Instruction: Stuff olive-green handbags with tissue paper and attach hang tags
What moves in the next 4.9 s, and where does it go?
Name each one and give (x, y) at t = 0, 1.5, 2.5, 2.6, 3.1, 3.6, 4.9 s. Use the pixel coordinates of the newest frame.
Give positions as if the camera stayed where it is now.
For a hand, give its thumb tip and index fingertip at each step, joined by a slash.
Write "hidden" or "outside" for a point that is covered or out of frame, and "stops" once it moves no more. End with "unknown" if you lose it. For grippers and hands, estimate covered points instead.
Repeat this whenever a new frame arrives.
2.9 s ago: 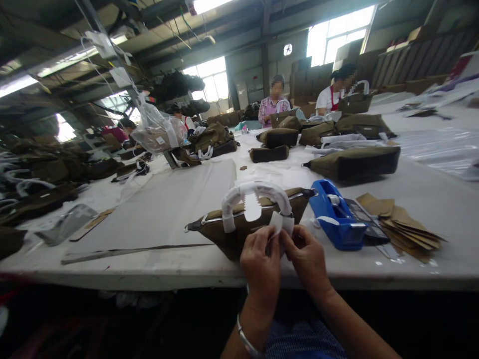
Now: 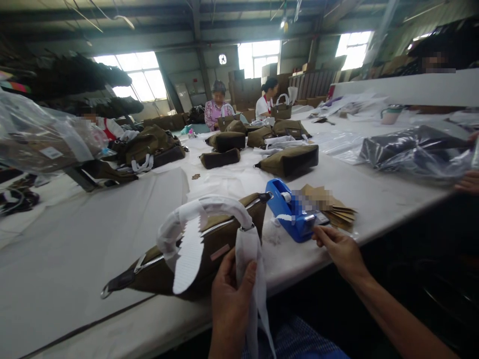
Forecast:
white tissue wrap: (251, 274) (249, 280) (250, 276) (250, 276) (251, 272) (253, 287) (246, 275)
left hand: (255, 260)/(243, 248) (252, 264)/(245, 249) (253, 261)/(234, 239) (252, 260)/(237, 240) (258, 257)/(247, 245) (260, 299)/(252, 279) (252, 292)/(244, 279)
right hand: (314, 229)/(312, 234) (257, 243)/(275, 256) (262, 260)/(248, 256) (263, 280)/(253, 268) (263, 321)/(259, 317) (263, 301)/(256, 307) (310, 249)/(308, 248)

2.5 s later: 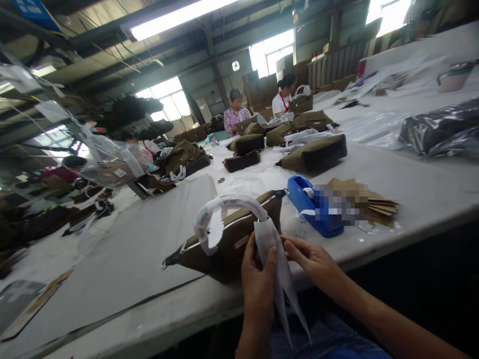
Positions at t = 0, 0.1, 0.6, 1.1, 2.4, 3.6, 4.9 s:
white tissue wrap: (274, 261) (274, 261) (275, 259) (277, 270) (270, 262) (274, 264) (276, 235)
left hand: (274, 247)/(257, 231) (273, 246)/(260, 231) (280, 246)/(270, 237) (282, 279)/(276, 265) (277, 275)/(270, 266) (281, 278)/(259, 256) (260, 239)/(252, 226)
right hand: (283, 246)/(271, 245) (285, 265)/(277, 256) (288, 301)/(285, 297) (287, 282)/(281, 288) (334, 240)/(333, 240) (278, 275)/(269, 280) (351, 175)/(352, 177)

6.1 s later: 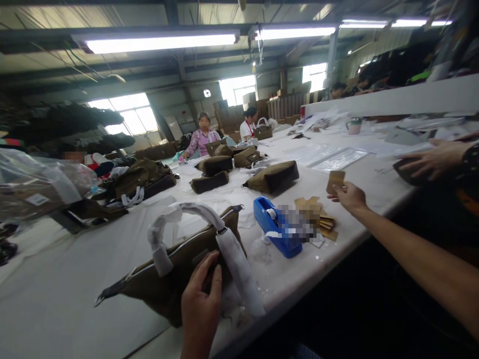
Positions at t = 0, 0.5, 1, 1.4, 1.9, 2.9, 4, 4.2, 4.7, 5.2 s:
olive-green handbag: (178, 271) (178, 271) (178, 271) (178, 271) (178, 271) (178, 271) (178, 271) (189, 285) stops
brown hang tag: (336, 182) (344, 181) (343, 202) (344, 196) (358, 182) (241, 258) (251, 344) (237, 304) (219, 298) (213, 292)
left hand: (220, 266)/(217, 254) (219, 266)/(215, 253) (219, 267)/(214, 253) (219, 267)/(214, 254) (219, 266)/(214, 253) (232, 283)/(231, 260) (141, 300)/(152, 283) (150, 281)/(163, 264) (154, 282)/(173, 265) (162, 277)/(171, 270)
right hand: (332, 182)/(332, 183) (342, 182)/(341, 184) (336, 200)/(345, 205) (345, 195)/(339, 196) (351, 174)/(349, 179) (239, 262)/(245, 255) (219, 277)/(228, 287) (198, 262)/(201, 270) (175, 273)/(170, 274) (170, 275)/(170, 279)

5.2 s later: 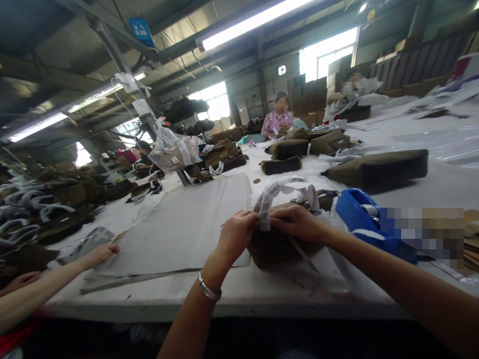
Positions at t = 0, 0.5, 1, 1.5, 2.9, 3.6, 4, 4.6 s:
brown hang tag: (301, 249) (295, 248) (295, 255) (289, 250) (279, 250) stops
left hand: (256, 222)/(262, 221) (242, 235)/(245, 231) (263, 235)/(265, 234) (269, 234)/(272, 230) (271, 231)/(274, 228) (269, 236)/(273, 234) stops
right hand: (269, 222)/(264, 226) (284, 238)/(277, 233) (285, 244)/(279, 242) (281, 233)/(279, 233) (279, 228)/(277, 224) (278, 229)/(276, 224) (278, 229)/(276, 226) (275, 232)/(276, 230)

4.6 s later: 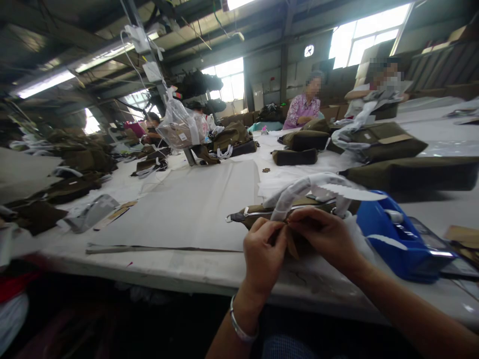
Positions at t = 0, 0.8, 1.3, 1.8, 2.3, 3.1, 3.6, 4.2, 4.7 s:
olive-green handbag: (290, 224) (290, 224) (290, 224) (290, 224) (291, 222) (291, 215) (284, 214) (282, 211) (283, 208)
brown hang tag: (291, 243) (287, 242) (289, 244) (289, 241) (308, 244) (270, 217) (264, 212) (259, 208) (254, 204)
left hand: (285, 229)/(289, 229) (281, 227)/(284, 227) (280, 229)/(286, 230) (280, 230)/(277, 218) (284, 265)/(273, 240) (255, 207)/(231, 194) (288, 189)/(280, 179) (284, 195)/(276, 181) (294, 203)/(289, 196)
right hand: (291, 225)/(293, 222) (289, 224)/(288, 216) (295, 223)/(287, 220) (300, 219)/(293, 211) (320, 237)/(305, 222) (272, 200)/(276, 194) (268, 200)/(260, 192) (277, 182)/(272, 182) (301, 190)/(294, 187)

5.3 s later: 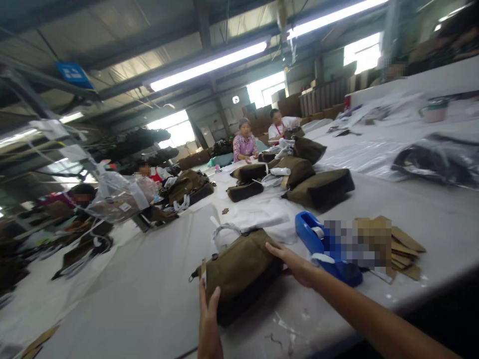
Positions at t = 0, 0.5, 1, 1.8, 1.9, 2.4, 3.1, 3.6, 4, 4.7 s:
olive-green handbag: (239, 271) (314, 166) (350, 169) stops
brown hang tag: (204, 272) (292, 144) hidden hidden hidden hidden hidden hidden hidden hidden
olive-green handbag with charm: (245, 190) (245, 190) (245, 190) hidden hidden hidden (255, 192) (247, 329) (269, 344) (280, 341)
left hand: (214, 282)/(201, 276) (267, 228)/(264, 207) (271, 239)/(275, 237) unknown
right hand: (268, 243)/(264, 240) (368, 163)/(357, 160) (347, 191)/(344, 187) unknown

